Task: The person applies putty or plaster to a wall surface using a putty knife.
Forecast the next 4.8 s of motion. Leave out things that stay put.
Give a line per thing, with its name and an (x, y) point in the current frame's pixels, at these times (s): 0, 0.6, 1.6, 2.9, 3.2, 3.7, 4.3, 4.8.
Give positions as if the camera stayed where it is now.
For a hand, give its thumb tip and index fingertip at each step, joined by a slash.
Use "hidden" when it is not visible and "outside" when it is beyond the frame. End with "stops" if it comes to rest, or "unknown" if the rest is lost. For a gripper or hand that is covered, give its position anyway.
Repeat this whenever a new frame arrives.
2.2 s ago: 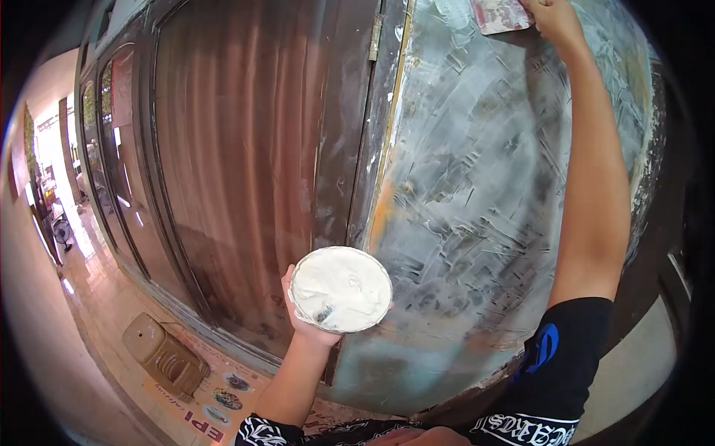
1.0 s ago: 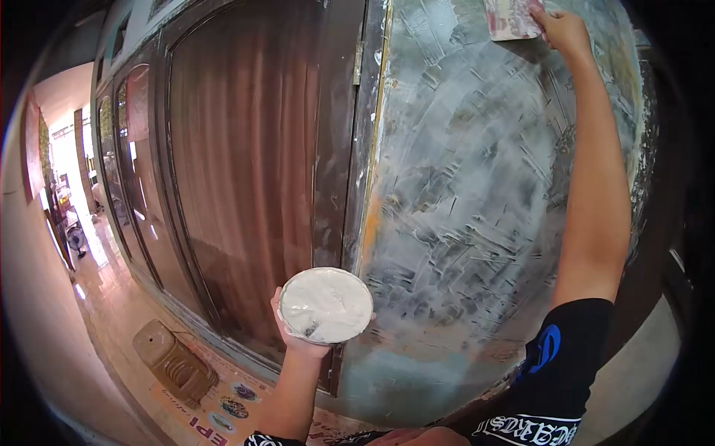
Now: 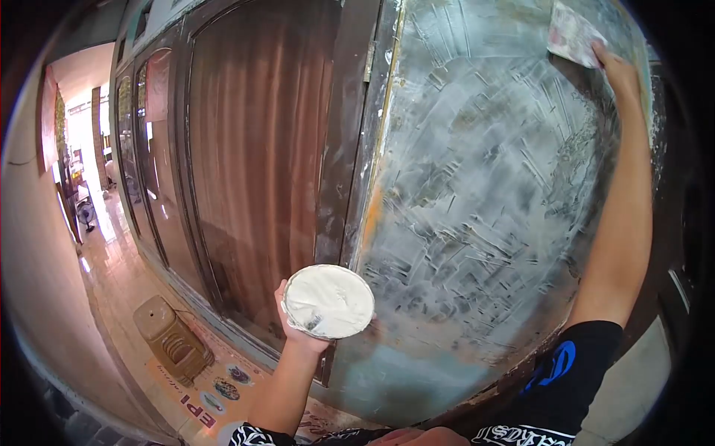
round tub of white putty: (328, 301) (352, 315) (391, 384) (354, 359) (349, 350) (345, 345) stops
putty-smeared red scraper: (575, 37) (534, 142) (378, 323) (359, 331) (349, 328) (348, 322) (350, 308) (348, 310)
left hand: (283, 279)/(322, 264) (302, 293)/(341, 277) (346, 359)/(383, 348) (312, 327)/(351, 313) (305, 322)/(343, 308) (303, 316)/(341, 303) (301, 314)/(338, 299) (307, 312)/(346, 298)
right hand: (591, 39)/(595, 54) (570, 140)/(556, 130) (396, 313)/(388, 309) (352, 304)/(353, 308) (342, 297)/(343, 306) (341, 290)/(345, 303) (343, 278)/(351, 289) (335, 277)/(341, 284)

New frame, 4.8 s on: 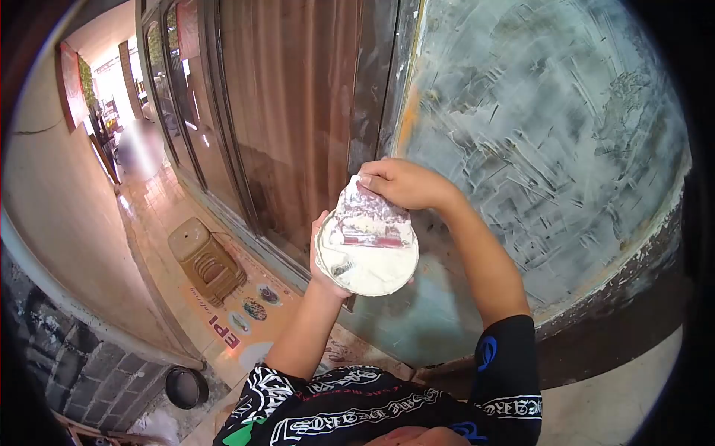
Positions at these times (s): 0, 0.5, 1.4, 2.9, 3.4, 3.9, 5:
round tub of white putty: (366, 252) (366, 242) (387, 170) (351, 171) (340, 175) (335, 179) (356, 193)
putty-smeared red scraper: (372, 215) (378, 185) outside outside outside outside (495, 53)
left hand: (327, 212)/(371, 200) (321, 204)/(365, 189) (339, 140)/(388, 128) (306, 146)/(347, 131) (293, 151)/(336, 135) (288, 157)/(330, 139) (305, 168)/(353, 152)
right hand: (361, 176)/(368, 186) (373, 149)/(382, 162) outside outside unknown

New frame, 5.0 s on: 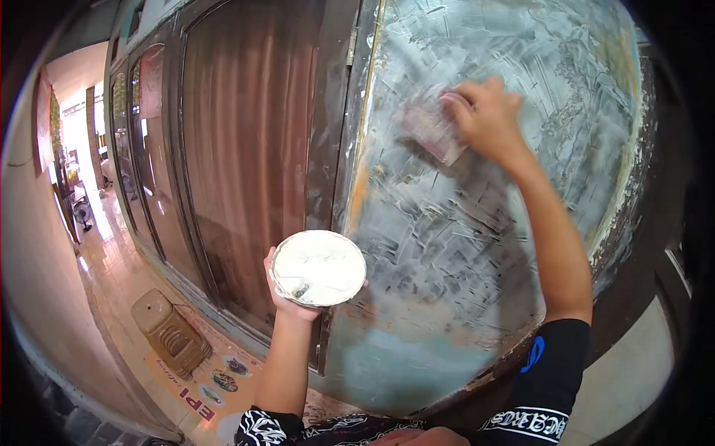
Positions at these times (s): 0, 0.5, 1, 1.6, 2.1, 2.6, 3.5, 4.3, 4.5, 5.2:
round tub of white putty: (318, 269) (321, 269) (316, 265) (298, 265) (288, 262) (287, 257) (298, 269) (322, 275) (314, 274) (331, 280)
putty-smeared red scraper: (435, 126) (439, 112) (425, 103) (411, 84) (410, 56) (427, 53) (414, 133) (542, 75) (528, 98) (453, 186)
left hand: (270, 249)/(312, 231) (273, 249)/(316, 232) (268, 246)/(308, 228) (250, 248)/(285, 230) (244, 246)/(277, 230) (242, 243)/(273, 226) (251, 252)/(287, 235) (275, 254)/(316, 239) (265, 256)/(305, 238) (282, 261)/(322, 244)
right hand: (450, 100)/(455, 98) (456, 79)/(464, 79) (447, 67)/(451, 66) (422, 57)/(434, 58) (425, 29)/(438, 33) (443, 28)/(457, 34) (432, 106)/(439, 103) (563, 64)/(563, 70) (555, 88)/(554, 93) (474, 172)/(478, 169)

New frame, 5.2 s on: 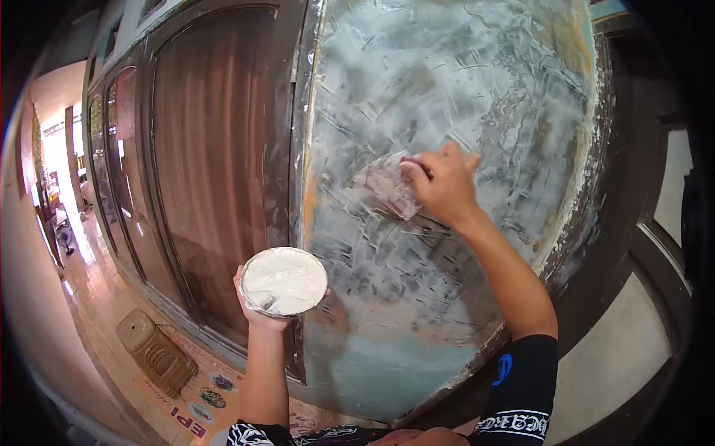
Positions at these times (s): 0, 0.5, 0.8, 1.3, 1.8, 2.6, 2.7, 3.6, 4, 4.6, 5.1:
round tub of white putty: (284, 282) (300, 304) (309, 316) (353, 363) (369, 383) (335, 378) (335, 375) (316, 342) (312, 336) (316, 332) (311, 330)
putty-smeared red scraper: (390, 185) (495, 136) (550, 122) (387, 334) (369, 338) (365, 349) (360, 352) (334, 327) (324, 326) stops
right hand: (408, 170)/(415, 167) (520, 125)/(521, 128) (569, 115)/(570, 126) (399, 308)/(390, 307) (380, 318)/(372, 319) (379, 329)/(370, 320) (369, 333)/(363, 323) (342, 307)/(337, 296) (331, 301)/(325, 292) (331, 300)/(324, 290) (324, 297)/(315, 286)

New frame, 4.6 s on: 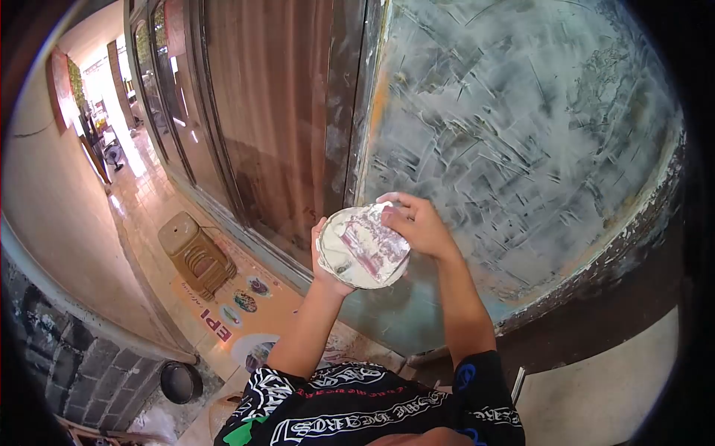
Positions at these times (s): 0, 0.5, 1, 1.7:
round tub of white putty: (363, 248) (358, 244) (356, 239) (390, 183)
putty-smeared red scraper: (373, 241) (373, 236) (380, 213) (404, 132)
left hand: (322, 218)/(365, 209) (317, 214)/(359, 202) (317, 207)/(362, 195) (340, 150)/(387, 133)
right hand: (387, 214)/(382, 201) (380, 209)/(373, 195) (390, 192)/(384, 174) (432, 117)/(441, 114)

